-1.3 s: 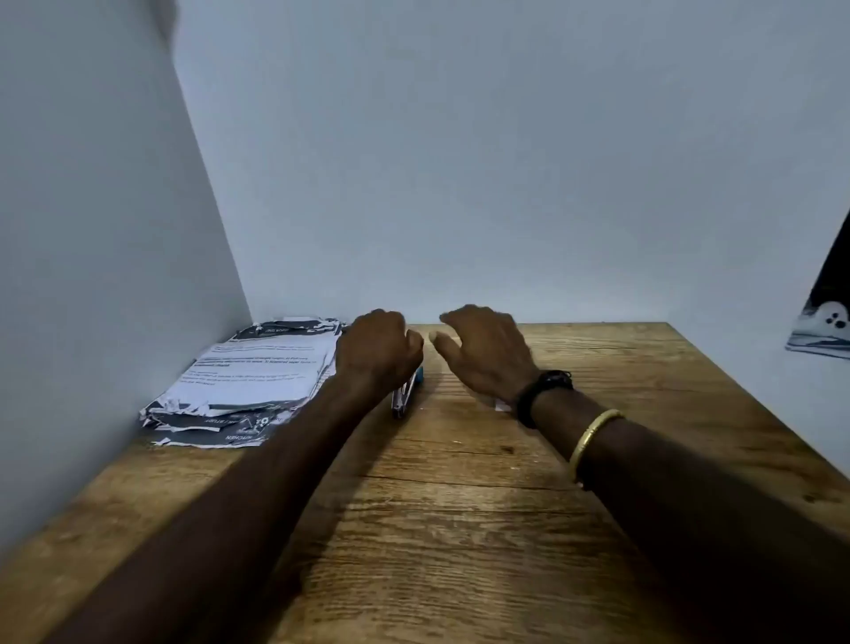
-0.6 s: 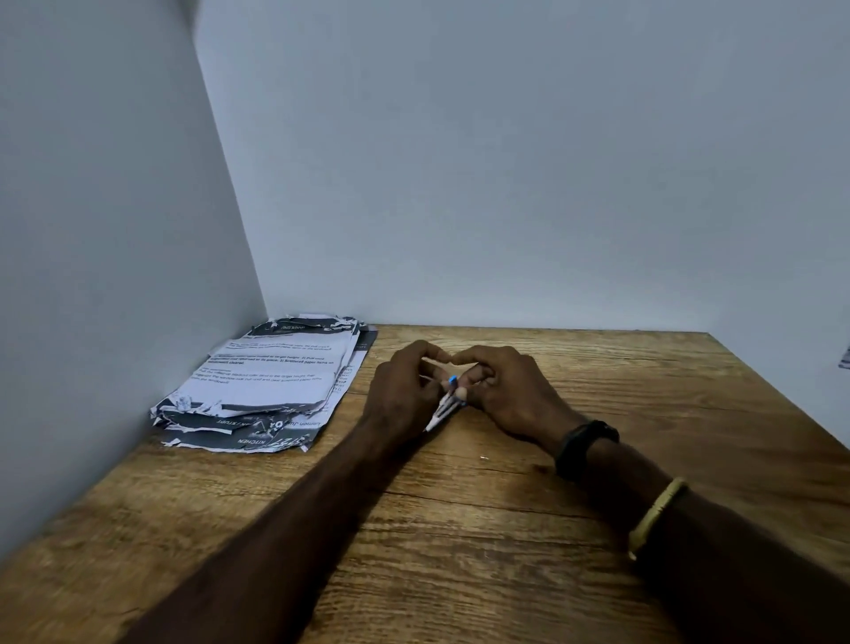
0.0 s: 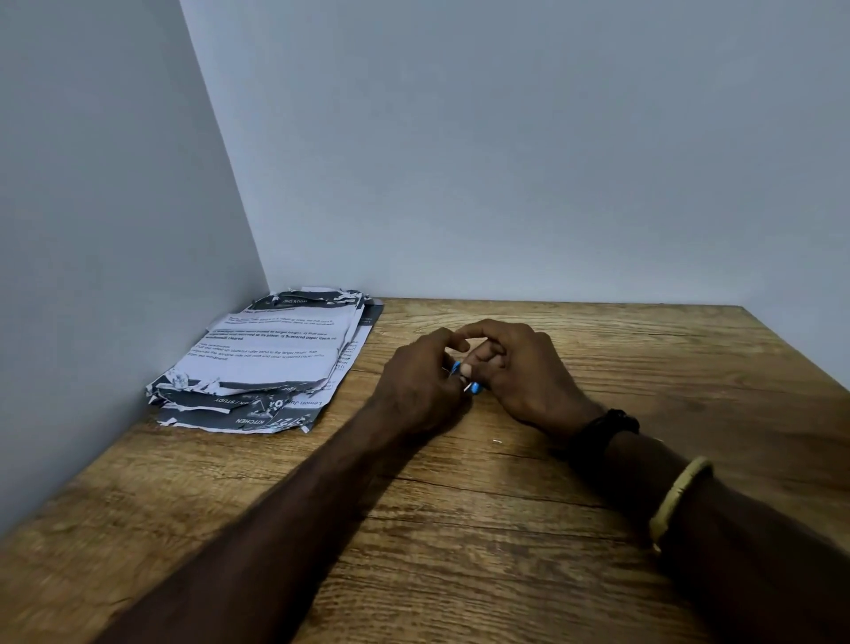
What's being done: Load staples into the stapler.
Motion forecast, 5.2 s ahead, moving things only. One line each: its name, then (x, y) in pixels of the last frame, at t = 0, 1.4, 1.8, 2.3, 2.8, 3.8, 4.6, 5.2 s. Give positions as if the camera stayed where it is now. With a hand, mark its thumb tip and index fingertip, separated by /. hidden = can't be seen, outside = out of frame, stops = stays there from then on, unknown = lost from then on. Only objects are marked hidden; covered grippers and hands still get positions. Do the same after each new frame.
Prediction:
silver stapler with blue tips: (464, 381) (450, 358) (456, 368) (447, 330) (472, 347) (465, 365) (465, 347) (459, 345)
left hand: (470, 373)/(465, 342) (454, 336)/(452, 319) (460, 338)/(457, 320) (401, 316)/(394, 302) (465, 335)/(456, 366) (462, 332)/(461, 343) (469, 357)/(466, 347) (465, 348)/(464, 342)
right hand: (465, 367)/(455, 337) (464, 327)/(461, 331) (473, 336)/(471, 344) (509, 324)/(507, 316) (497, 338)/(483, 326) (491, 343)/(483, 342) (521, 321)/(512, 319) (517, 340)/(483, 323)

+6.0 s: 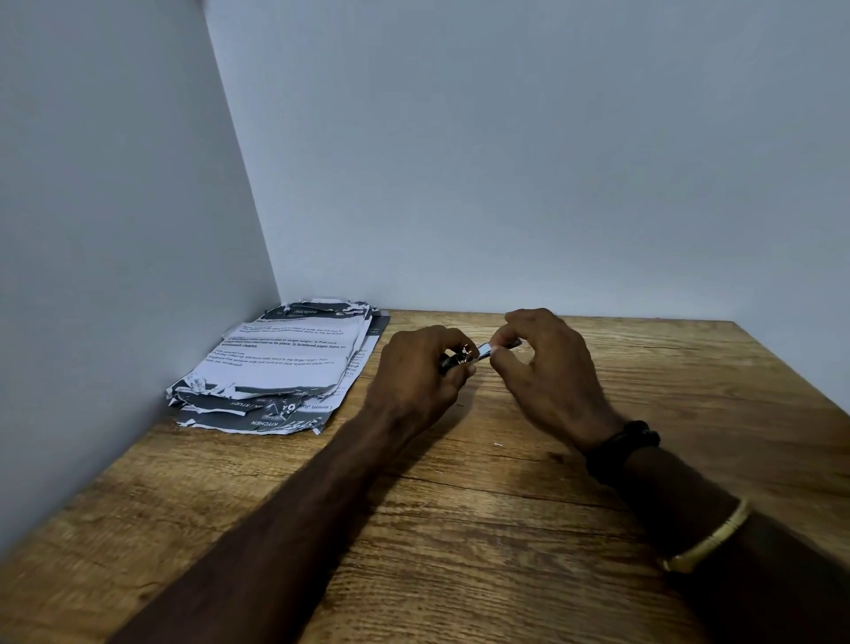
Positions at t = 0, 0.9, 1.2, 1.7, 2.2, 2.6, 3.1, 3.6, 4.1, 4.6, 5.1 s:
silver stapler with blue tips: (466, 356) (472, 382) (476, 384) (451, 392) stops
small blue and white staple box: hidden hidden (553, 399) (530, 373) (488, 339) (473, 338) (466, 337) (461, 339) stops
short strip of staples: (485, 351) (499, 399) stops
short strip of staples: hidden hidden hidden hidden hidden hidden hidden hidden hidden (488, 347) (501, 329)
left hand: (475, 363)/(475, 352) (468, 391)/(455, 383) (471, 392)/(457, 377) (469, 330)/(463, 324) (478, 332)/(464, 333) (473, 335)/(452, 333) (458, 332)/(452, 343) (449, 333)/(445, 349) stops
right hand: (495, 349)/(494, 351) (502, 383)/(517, 396) (532, 368)/(550, 378) (528, 356)/(538, 358) (497, 334)/(496, 333) (490, 332)/(491, 331) (493, 332)/(485, 328) (498, 341)/(500, 330) (506, 351)/(491, 342) (497, 348)/(490, 345) (508, 325)/(503, 328)

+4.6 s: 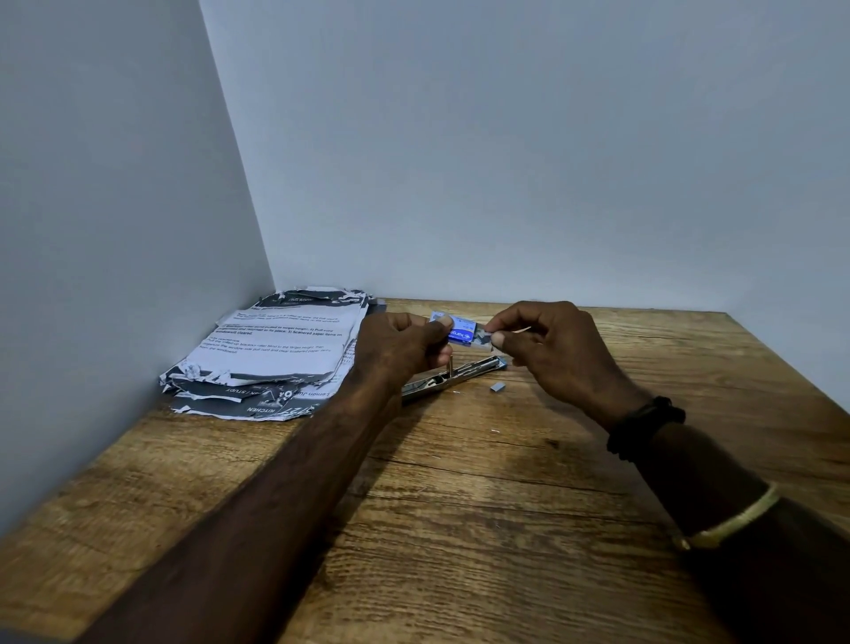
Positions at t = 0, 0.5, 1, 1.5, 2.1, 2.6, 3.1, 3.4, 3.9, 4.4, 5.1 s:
silver stapler with blue tips: (449, 378) (449, 378) (449, 378) (449, 378) (449, 378) (449, 378) (449, 378) (449, 378) (449, 378) (467, 371) (473, 362)
small blue and white staple box: (460, 331) (459, 332) (455, 330) (457, 331) (463, 339) (463, 335) (474, 340) (478, 334) (500, 392) (508, 405) (508, 405)
short strip of staples: (497, 386) (497, 386) (497, 386) (499, 388) (484, 342) hidden hidden hidden hidden hidden hidden
short strip of staples: (486, 333) (500, 316) (517, 385) (517, 382) (516, 379) (516, 379) (516, 379) (516, 379) (516, 379) (516, 379) (495, 352)
left hand: (450, 324)/(441, 338) (447, 324)/(437, 337) (443, 323)/(436, 334) (443, 324)/(433, 338) (454, 332)/(448, 347) (452, 327)/(436, 332) (465, 328)/(457, 330) (467, 324)/(480, 340) (430, 320)/(438, 310) (466, 381)/(446, 370) (470, 365)/(463, 353)
right hand: (494, 335)/(488, 332) (506, 312)/(501, 316) (524, 377)/(522, 383) (493, 386)/(492, 384) (494, 342)/(487, 336) (505, 329)/(496, 322) (491, 343)/(496, 329) (490, 329)/(486, 311) (493, 408)/(496, 377) (523, 369)/(521, 364) (499, 347)/(496, 348)

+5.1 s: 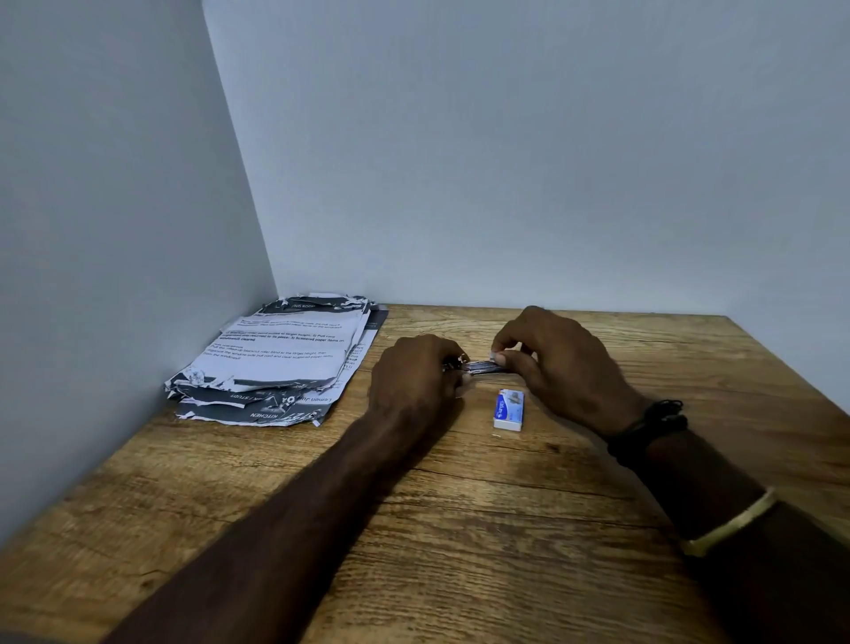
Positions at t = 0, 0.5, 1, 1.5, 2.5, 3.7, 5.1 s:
silver stapler with blue tips: (474, 367) (473, 360) (474, 356) (473, 349) (479, 344) (483, 350) (482, 353)
left hand: (471, 370)/(464, 358) (479, 362)/(472, 348) (476, 356)/(468, 342) (471, 352)/(462, 340) (472, 349)/(466, 339) (463, 357)/(468, 335) (487, 334)/(490, 355)
right hand: (499, 352)/(497, 353) (495, 351)/(492, 352) (496, 364)/(487, 343) (510, 350)/(497, 345) (527, 344)/(522, 323) (508, 344)/(501, 332) (477, 356)/(497, 314)

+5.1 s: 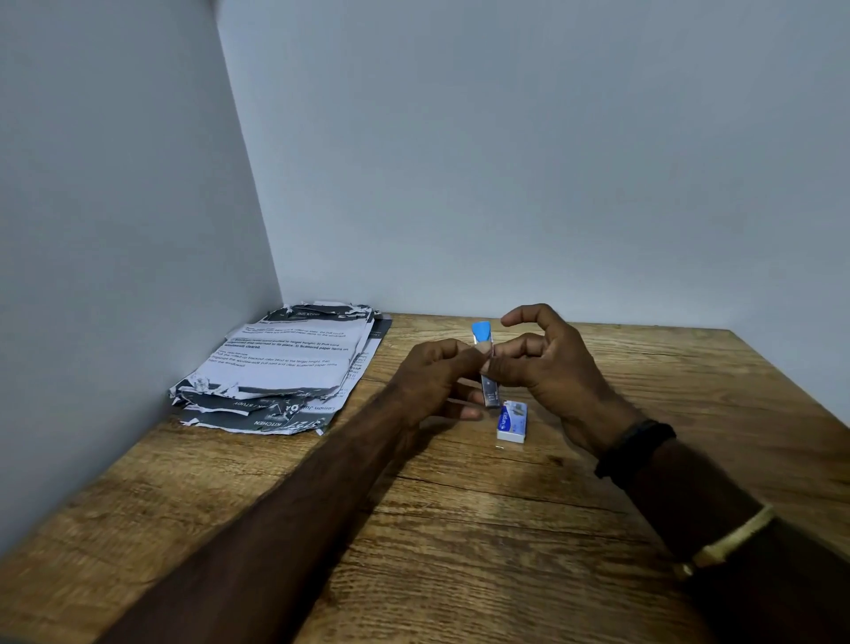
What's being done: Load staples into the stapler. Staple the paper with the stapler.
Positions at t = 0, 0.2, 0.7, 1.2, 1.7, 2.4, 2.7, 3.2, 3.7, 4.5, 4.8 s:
silver stapler with blue tips: (486, 365) (486, 365) (473, 371) (463, 380) (466, 396) stops
printed paper sheet with dark torn borders: (283, 355) (283, 355) (283, 355) (283, 355) (283, 355) (300, 341) (306, 318) (385, 317) (451, 353) (443, 293) (427, 311)
left hand: (491, 345)/(494, 366) (489, 343)/(494, 364) (446, 346)/(451, 338) (442, 359)/(445, 367) (317, 316)/(321, 311) (295, 343)/(290, 327) (293, 309)/(291, 298) (351, 294)/(346, 278) (403, 340)/(398, 331) (386, 283)/(357, 264) (426, 320)/(373, 302)
right hand: (481, 367)/(501, 325) (483, 364)/(499, 324) (465, 375)/(484, 350) (445, 378)/(460, 357) (332, 326)/(329, 326) (329, 343)/(321, 321) (326, 320)/(326, 299) (412, 313)/(416, 290) (497, 333)/(502, 320) (507, 294)/(505, 293) (441, 353)/(443, 340)

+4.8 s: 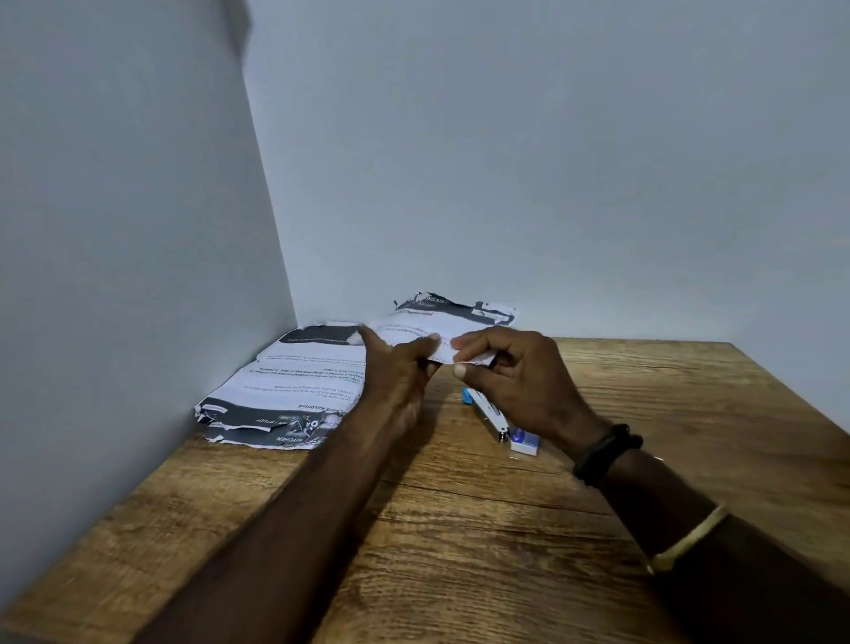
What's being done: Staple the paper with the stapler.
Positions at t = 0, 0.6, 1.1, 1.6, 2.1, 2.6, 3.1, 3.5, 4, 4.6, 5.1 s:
silver stapler with blue tips: (487, 413) (475, 397) (498, 362) (503, 367) (509, 362) (500, 353) (473, 404) (489, 405) stops
printed paper sheet with dark torn borders: (440, 329) (403, 327) (392, 318) (400, 313) (409, 314) (406, 315) (404, 316) (423, 320) (511, 315) (672, 294) (708, 337)
left hand: (440, 338)/(388, 322) (401, 357)/(404, 295) (390, 341)/(387, 282) (402, 336)/(402, 279) (409, 339)/(411, 280) (404, 338)/(403, 282) (400, 327)/(393, 291) (438, 320)/(416, 301) (499, 340)/(501, 324) (590, 335)/(586, 313) (650, 363)/(630, 354)
right hand: (457, 369)/(458, 356) (473, 402)/(498, 401) (489, 354)/(477, 351) (490, 339)/(476, 348) (499, 336)/(484, 348) (492, 337)/(484, 345) (456, 404)/(479, 399) (456, 353)/(465, 361) (505, 345)/(507, 347) (642, 313)/(658, 319) (686, 362)/(729, 355)

